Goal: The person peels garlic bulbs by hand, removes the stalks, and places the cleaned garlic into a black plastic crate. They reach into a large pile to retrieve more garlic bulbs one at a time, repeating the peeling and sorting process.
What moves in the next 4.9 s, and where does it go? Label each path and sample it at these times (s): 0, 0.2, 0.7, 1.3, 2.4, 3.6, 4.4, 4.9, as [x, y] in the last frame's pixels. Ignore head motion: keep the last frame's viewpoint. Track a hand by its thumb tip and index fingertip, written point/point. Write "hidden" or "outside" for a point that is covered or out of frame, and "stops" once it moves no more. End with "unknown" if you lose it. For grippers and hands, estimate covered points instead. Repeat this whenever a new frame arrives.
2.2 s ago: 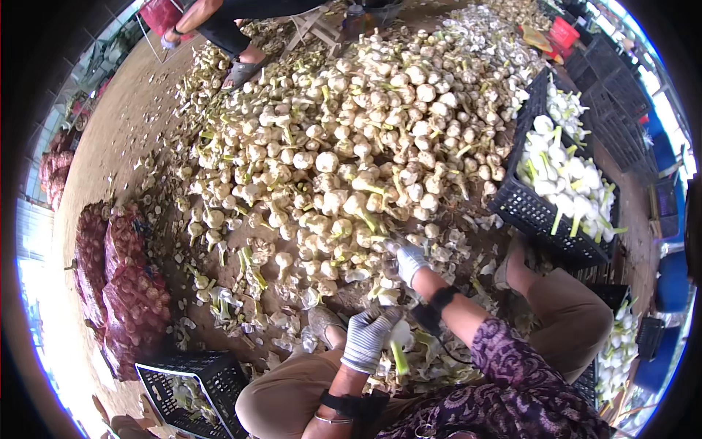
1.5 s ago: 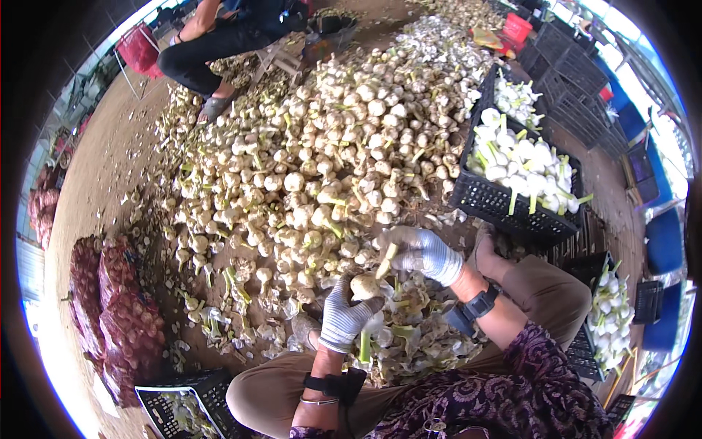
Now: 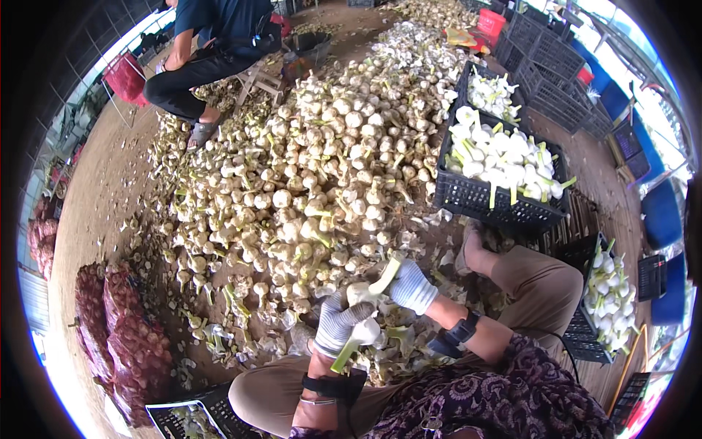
white garlic bulb with green stalk: [364, 333] [359, 329] [357, 320] hidden [375, 311] [356, 295] [411, 291] [555, 159]
garlic bulb with pale green stalk: [361, 293] [354, 291] [376, 288] [377, 263] [380, 271] [403, 273] [391, 272] [557, 146]
left hand: [369, 301]/[362, 281] [362, 303]/[365, 282] [358, 292]/[349, 276] [391, 333]/[391, 324] [371, 288]/[373, 286] [342, 273]/[345, 271] [362, 271]/[364, 264] [389, 293]/[389, 288]
right hand: [375, 284]/[371, 277] [397, 258]/[385, 258] [389, 283]/[382, 271] [392, 260]/[389, 253] [394, 276]/[388, 265] [416, 255]/[411, 252] [411, 279]/[402, 274] [569, 158]/[570, 148]

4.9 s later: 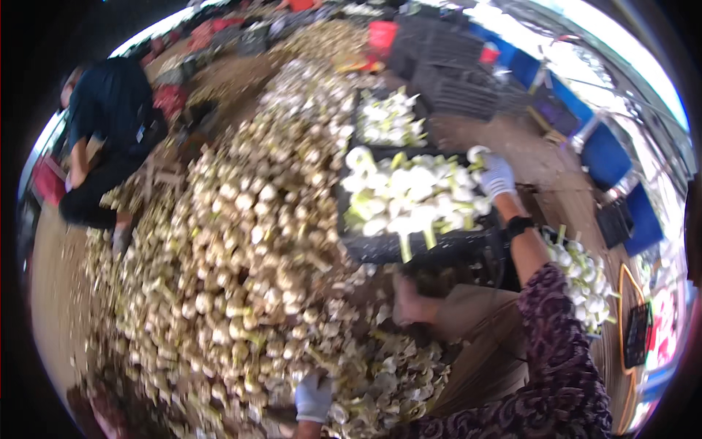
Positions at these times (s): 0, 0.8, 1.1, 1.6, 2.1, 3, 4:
garlic bulb with green-tipped stalk: hidden [298, 304] [277, 360] [294, 380] [288, 387] [291, 388] [287, 383]
left hand: [332, 373]/[331, 367] [320, 392]/[314, 382] [292, 382]/[268, 370] [308, 388]/[278, 370] [304, 396]/[273, 376] [303, 398]/[284, 376] [294, 392]/[279, 375]
right hand: [494, 165]/[493, 153] [299, 304]/[299, 288] [286, 369]/[277, 355] [291, 369]/[287, 352] [298, 380]/[286, 356] [308, 378]/[284, 361] [297, 371]/[296, 365]

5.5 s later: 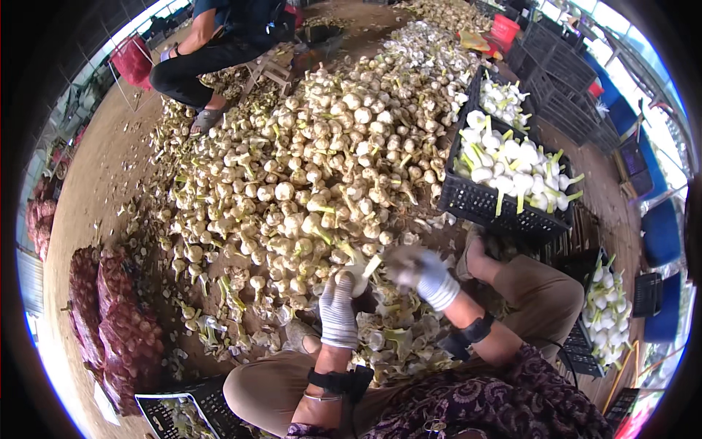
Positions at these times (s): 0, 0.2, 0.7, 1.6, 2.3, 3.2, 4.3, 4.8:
garlic bulb with green-tipped stalk: [354, 281] [372, 290] [386, 275] [376, 289] hidden [371, 312] [360, 318] [364, 315]
small garlic bulb: hidden hidden hidden hidden [378, 244] [368, 288] [361, 286] [380, 297]
left hand: [346, 275]/[357, 272] [348, 279]/[341, 267] [390, 319]/[394, 313] [377, 314]/[367, 298] [361, 304]/[356, 298] [377, 297]/[359, 281] [352, 288]/[365, 286] [365, 293]/[366, 284]
right hand: [391, 271]/[385, 253] [388, 272]/[381, 266] [401, 256]/[398, 255] [388, 277]/[384, 277] [380, 245]/[379, 241] [379, 279]/[372, 262] [394, 263]/[385, 251] [392, 289]/[382, 278]

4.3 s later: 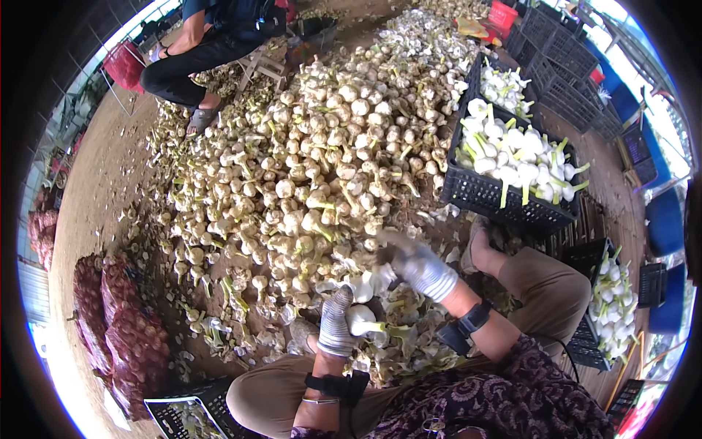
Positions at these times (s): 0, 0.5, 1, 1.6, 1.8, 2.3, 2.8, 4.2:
garlic bulb with green-tipped stalk: [361, 320] [365, 317] hidden hidden hidden [372, 315] [377, 318] [372, 309]
small garlic bulb: [361, 288] [381, 298] [391, 260] [397, 266] [388, 277] [391, 276] [389, 286] [374, 279]
left hand: [351, 290]/[365, 287] [365, 294]/[366, 284] [387, 319]/[380, 317] [384, 289]/[368, 280] [394, 292]/[374, 283] [367, 290]/[374, 287] [377, 294]/[382, 294] [368, 281]/[367, 273]
right hand: [394, 263]/[384, 251] [393, 290]/[382, 278] [409, 254]/[403, 247] [413, 257]/[399, 257] [404, 263]/[395, 261] [402, 265]/[402, 263] [400, 276]/[400, 274] [389, 275]/[382, 258]

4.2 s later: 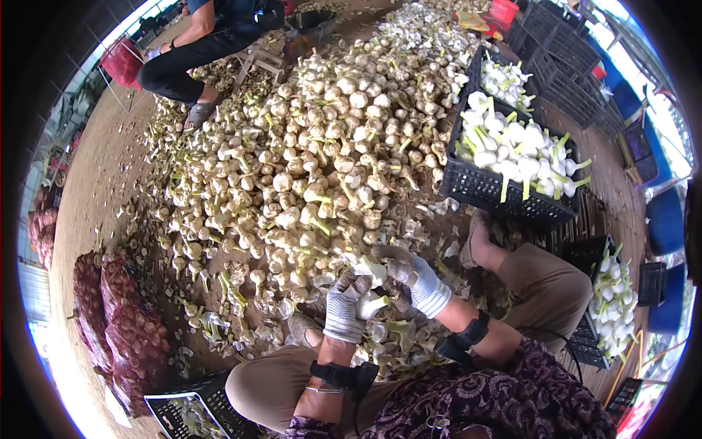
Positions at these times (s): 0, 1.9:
left hand: [365, 277]/[364, 268] [350, 279]/[356, 277]
right hand: [386, 270]/[379, 253] [404, 257]/[399, 252]

